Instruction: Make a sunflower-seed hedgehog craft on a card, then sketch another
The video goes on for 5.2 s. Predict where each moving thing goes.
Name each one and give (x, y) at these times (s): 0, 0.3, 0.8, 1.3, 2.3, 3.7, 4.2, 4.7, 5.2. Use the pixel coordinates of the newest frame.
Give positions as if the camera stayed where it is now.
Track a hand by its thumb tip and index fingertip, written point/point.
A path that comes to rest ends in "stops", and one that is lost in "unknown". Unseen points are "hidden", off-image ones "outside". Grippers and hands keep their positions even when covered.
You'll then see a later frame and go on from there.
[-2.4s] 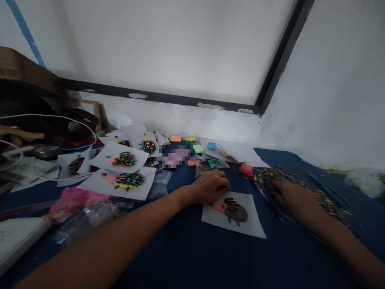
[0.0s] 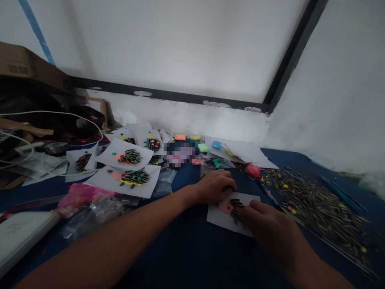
striped sunflower seed: hidden hidden hidden hidden hidden (277, 192) (269, 184) (237, 210) (236, 214)
right hand: (244, 212)/(241, 219) (247, 207)/(245, 214) (289, 201)/(285, 207) (289, 201)/(287, 206) (278, 198)/(271, 199) (278, 192)/(281, 200) (270, 189)/(270, 191) (245, 214)/(242, 217) (244, 212)/(243, 222)

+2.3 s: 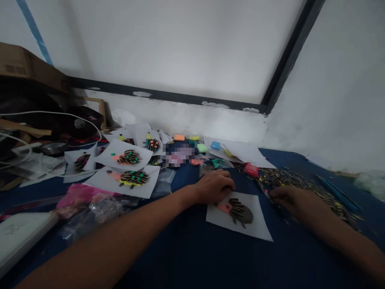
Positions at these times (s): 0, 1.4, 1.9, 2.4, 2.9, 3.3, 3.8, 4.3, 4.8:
striped sunflower seed: hidden (275, 191) (267, 183) (236, 209) (235, 213) stops
right hand: (276, 198)/(268, 199) (276, 191)/(278, 199) (268, 188)/(267, 191) (244, 213)/(240, 216) (242, 211)/(241, 221) (242, 211)/(240, 220) (240, 211)/(237, 219) (241, 210)/(239, 219) (242, 210)/(243, 215)

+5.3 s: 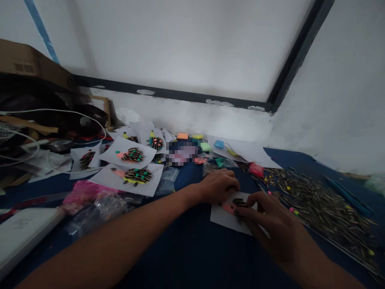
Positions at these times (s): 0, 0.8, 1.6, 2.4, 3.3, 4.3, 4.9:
striped sunflower seed: hidden hidden (273, 196) hidden (246, 204) stops
right hand: (250, 212)/(236, 214) (275, 192)/(270, 194) (277, 197)/(274, 199) unknown

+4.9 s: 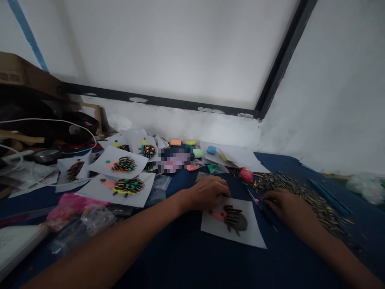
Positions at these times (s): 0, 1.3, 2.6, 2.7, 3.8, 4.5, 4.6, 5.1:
striped sunflower seed: hidden (255, 198) (246, 212) (244, 213) (238, 213) stops
right hand: (267, 198)/(261, 200) (260, 197)/(254, 200) (250, 212)/(247, 218) (250, 212)/(246, 219) (244, 213)/(241, 220) (255, 201)/(249, 205) (265, 197)/(258, 200) (265, 199)/(261, 202)

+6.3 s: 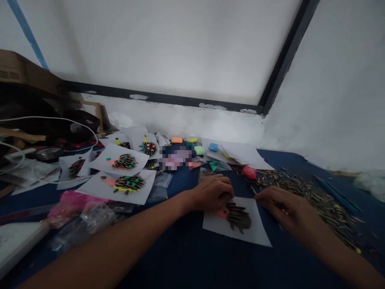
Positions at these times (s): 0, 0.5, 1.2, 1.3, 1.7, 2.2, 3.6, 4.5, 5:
striped sunflower seed: (254, 195) (251, 207) (247, 213) (246, 213) (245, 213) (242, 213) hidden hidden hidden
striped sunflower seed: hidden hidden hidden hidden hidden hidden hidden (261, 201) (264, 213)
right hand: (258, 200)/(253, 203) (253, 210)/(252, 214) (253, 210)/(250, 218) (253, 211)/(249, 218) (252, 212)/(248, 220) (249, 213)/(244, 219) (271, 194)/(265, 195) (261, 200)/(270, 213) (268, 209)/(266, 215)

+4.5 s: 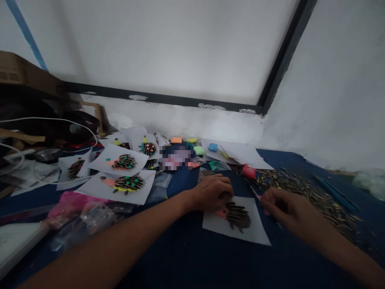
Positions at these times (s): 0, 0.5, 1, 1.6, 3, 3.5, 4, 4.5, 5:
striped sunflower seed: (260, 201) (264, 212) (248, 218) (243, 215) (243, 216) (243, 216) (243, 216) hidden hidden
striped sunflower seed: hidden hidden hidden hidden hidden hidden (255, 202) (246, 218) (242, 218)
right hand: (260, 200)/(269, 212) (268, 209)/(265, 214) (255, 216)/(251, 219) (250, 216)/(245, 221) (278, 193)/(276, 200) (279, 201)/(276, 206) (261, 204)/(256, 207) (253, 219)/(247, 224) (248, 218)/(244, 225)

